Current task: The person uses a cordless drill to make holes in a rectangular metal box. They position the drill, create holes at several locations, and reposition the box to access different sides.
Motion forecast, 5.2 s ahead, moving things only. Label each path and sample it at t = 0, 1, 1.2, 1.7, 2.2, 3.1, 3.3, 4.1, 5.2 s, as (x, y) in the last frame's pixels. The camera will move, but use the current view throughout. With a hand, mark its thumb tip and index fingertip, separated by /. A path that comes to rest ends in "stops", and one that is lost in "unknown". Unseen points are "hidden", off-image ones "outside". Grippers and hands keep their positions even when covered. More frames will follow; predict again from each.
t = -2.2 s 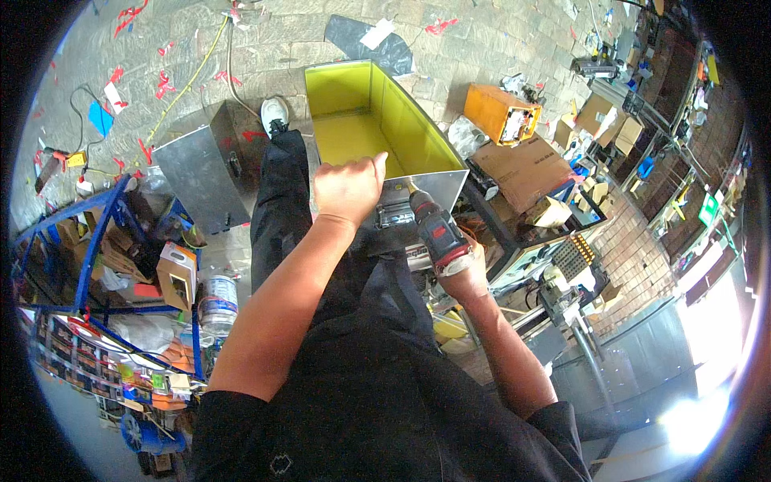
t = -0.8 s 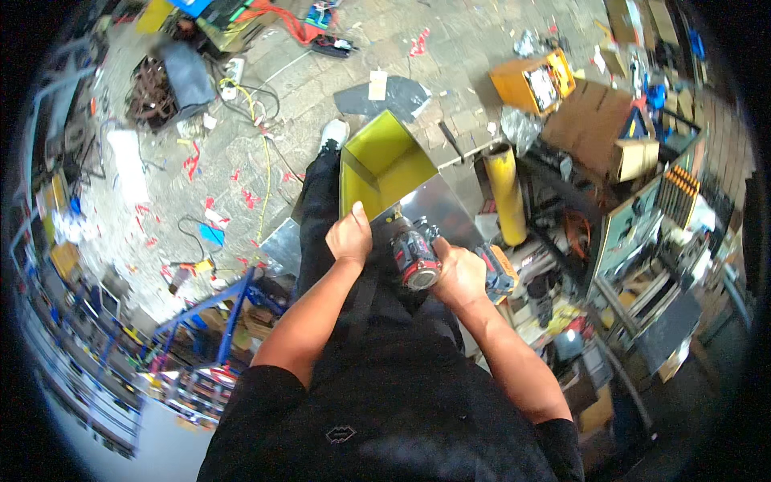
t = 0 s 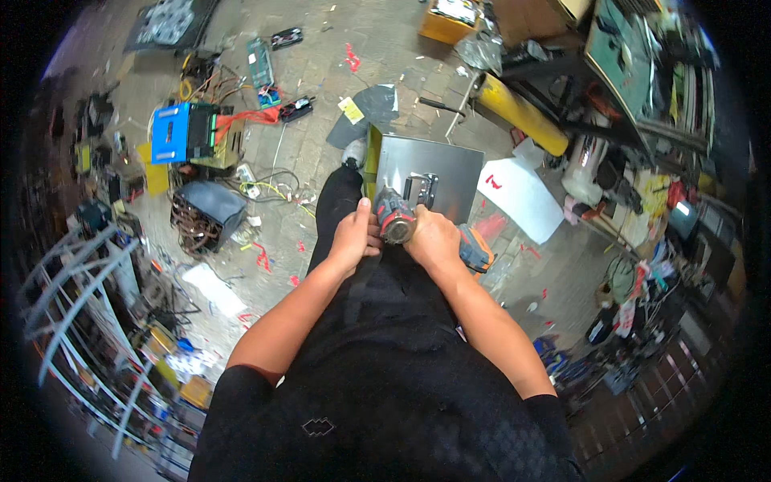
cordless drill with orange battery: (410, 225) (345, 225) (342, 227) (341, 231) (339, 227) (338, 226) (338, 226) (338, 217) (333, 227)
rectangular steel box with yellow lining: (422, 181) (381, 177) stops
left hand: (367, 200)/(378, 220) (349, 200)/(335, 210) (345, 202)/(334, 214) (343, 206)/(335, 220) (343, 202)/(335, 216) (345, 203)/(333, 215) (346, 203)/(334, 215) (345, 192)/(331, 208) (336, 201)/(326, 217)
right hand: (414, 226)/(422, 221) (339, 233)/(355, 227) (340, 233)/(353, 231) (341, 237)/(352, 238) (334, 237)/(347, 237) (330, 237)/(344, 238) (330, 237)/(344, 238) (330, 229)/(344, 231) (339, 232)/(342, 238)

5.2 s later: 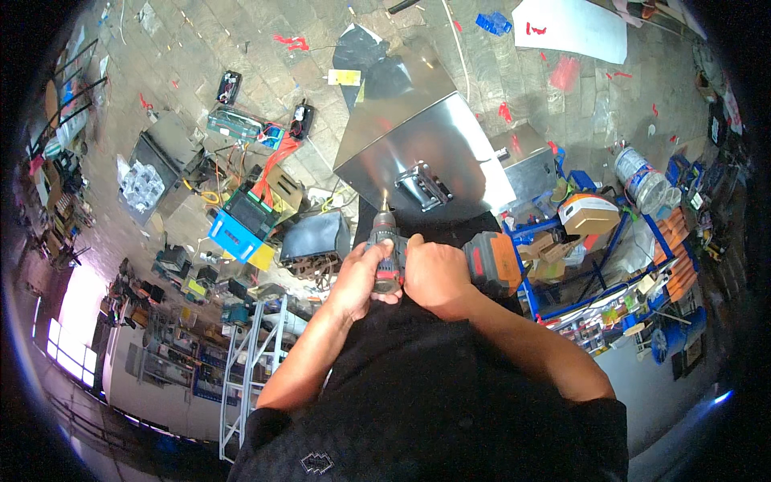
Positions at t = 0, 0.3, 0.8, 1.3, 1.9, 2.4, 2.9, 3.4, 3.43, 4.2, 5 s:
cordless drill with orange battery: (404, 257) (405, 254) (401, 250) (400, 248) (404, 249) (413, 261) (426, 267) (425, 257) stops
left hand: (386, 238)/(391, 251) (388, 240)/(394, 248) (386, 233)/(388, 240) (387, 233)/(389, 241) (391, 233)/(391, 243) (397, 248)/(401, 257) (410, 254)/(415, 261) (407, 242)/(420, 251) (406, 240)/(421, 250) (408, 232)/(421, 251) (410, 229)/(419, 251)
right hand: (413, 257)/(421, 255) (414, 253)/(422, 251) (406, 257)/(417, 249) (406, 255)/(417, 250) (406, 258)/(420, 249) (418, 273)/(430, 258) (432, 277)/(444, 262) (433, 254)/(442, 248) (433, 253)/(441, 248) (431, 262)/(441, 250) (428, 264)/(440, 252)

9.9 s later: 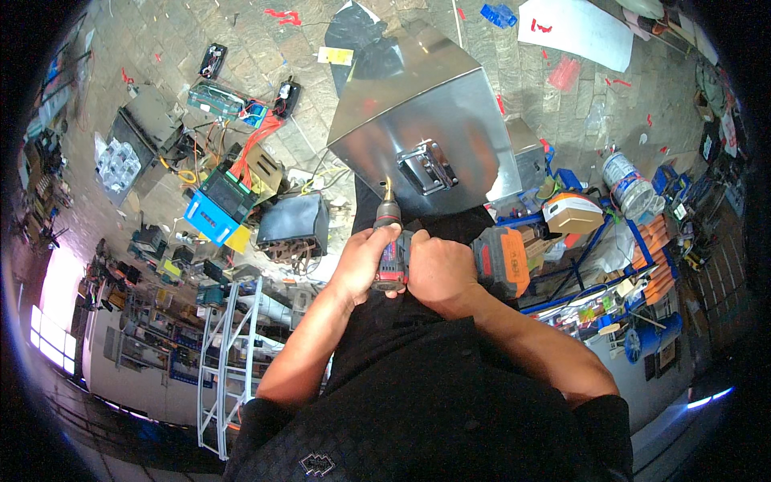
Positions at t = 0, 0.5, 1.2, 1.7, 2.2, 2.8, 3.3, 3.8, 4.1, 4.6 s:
cordless drill with orange battery: (408, 253) (407, 253) (407, 251) (421, 246) (452, 254) (583, 226) (608, 309) (610, 335) (592, 332) (573, 328)
left hand: (396, 226)/(400, 245) (393, 225)/(400, 246) (401, 217)/(405, 252) (414, 214)/(419, 255) (445, 240)/(445, 251) (338, 249)/(339, 243) (320, 233)/(319, 228) (305, 232)/(306, 231) (309, 230)/(310, 228) (312, 230)/(311, 228)
right hand: (412, 266)/(426, 251) (410, 263)/(424, 251) (405, 272)/(424, 251) (413, 269)/(435, 246) (453, 271)/(468, 245) (556, 238)/(563, 216) (585, 322)/(598, 280) (587, 351)/(603, 305) (568, 336)/(584, 324) (568, 326)/(591, 316)

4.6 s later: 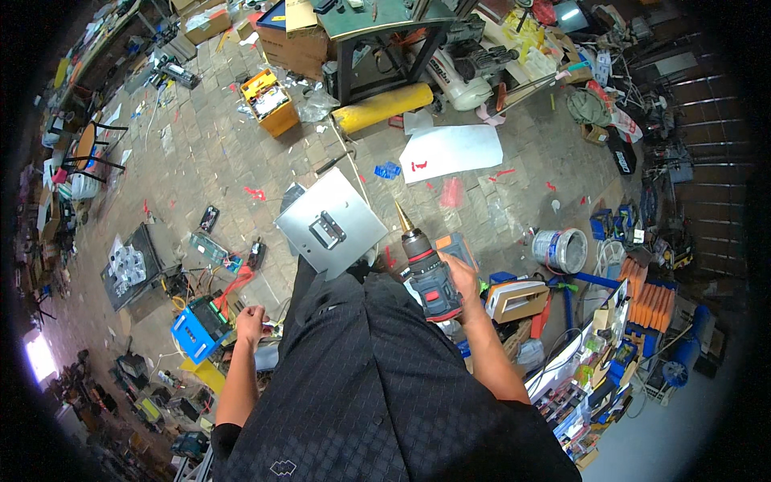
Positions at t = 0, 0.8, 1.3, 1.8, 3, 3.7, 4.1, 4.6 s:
cordless drill with orange battery: (431, 275) (429, 276) (470, 257) (468, 255) (469, 254) (472, 257) (466, 254) (454, 272)
right hand: (429, 279)/(431, 253) (428, 277)/(428, 253) (445, 270)/(442, 241) (446, 268)/(442, 238) (448, 267)/(443, 237) (452, 269)/(445, 240) (449, 269)/(450, 245) (438, 280)/(441, 286)

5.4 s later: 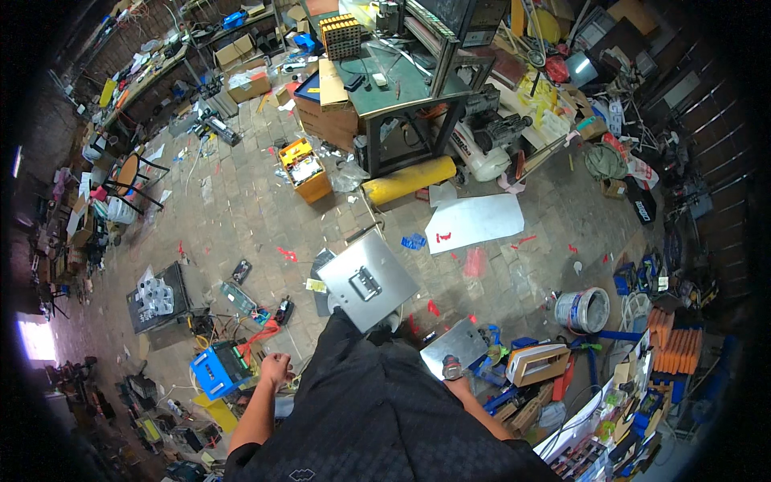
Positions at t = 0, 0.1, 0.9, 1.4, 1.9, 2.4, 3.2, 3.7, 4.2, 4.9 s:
cordless drill with orange battery: (453, 368) (453, 365) (459, 365) (454, 390) (446, 399) (456, 382) (473, 352) (482, 322) (469, 299) hidden
left hand: (288, 355)/(288, 358) (289, 353)/(289, 357) (274, 345)/(275, 349) (283, 321)/(283, 325) (341, 278)/(354, 262) (340, 439)/(450, 364) (341, 258)/(329, 243) (340, 186)/(333, 185) (335, 202)/(328, 207) (338, 213)/(333, 221)
right hand: (445, 382)/(448, 381) (444, 379)/(447, 377) (443, 376)/(449, 378) (438, 399)/(446, 401) (427, 403)/(431, 407) (425, 406)/(430, 408) (458, 359)/(463, 361) (459, 324)/(470, 325) (452, 302)/(460, 309) (455, 321)/(462, 325)

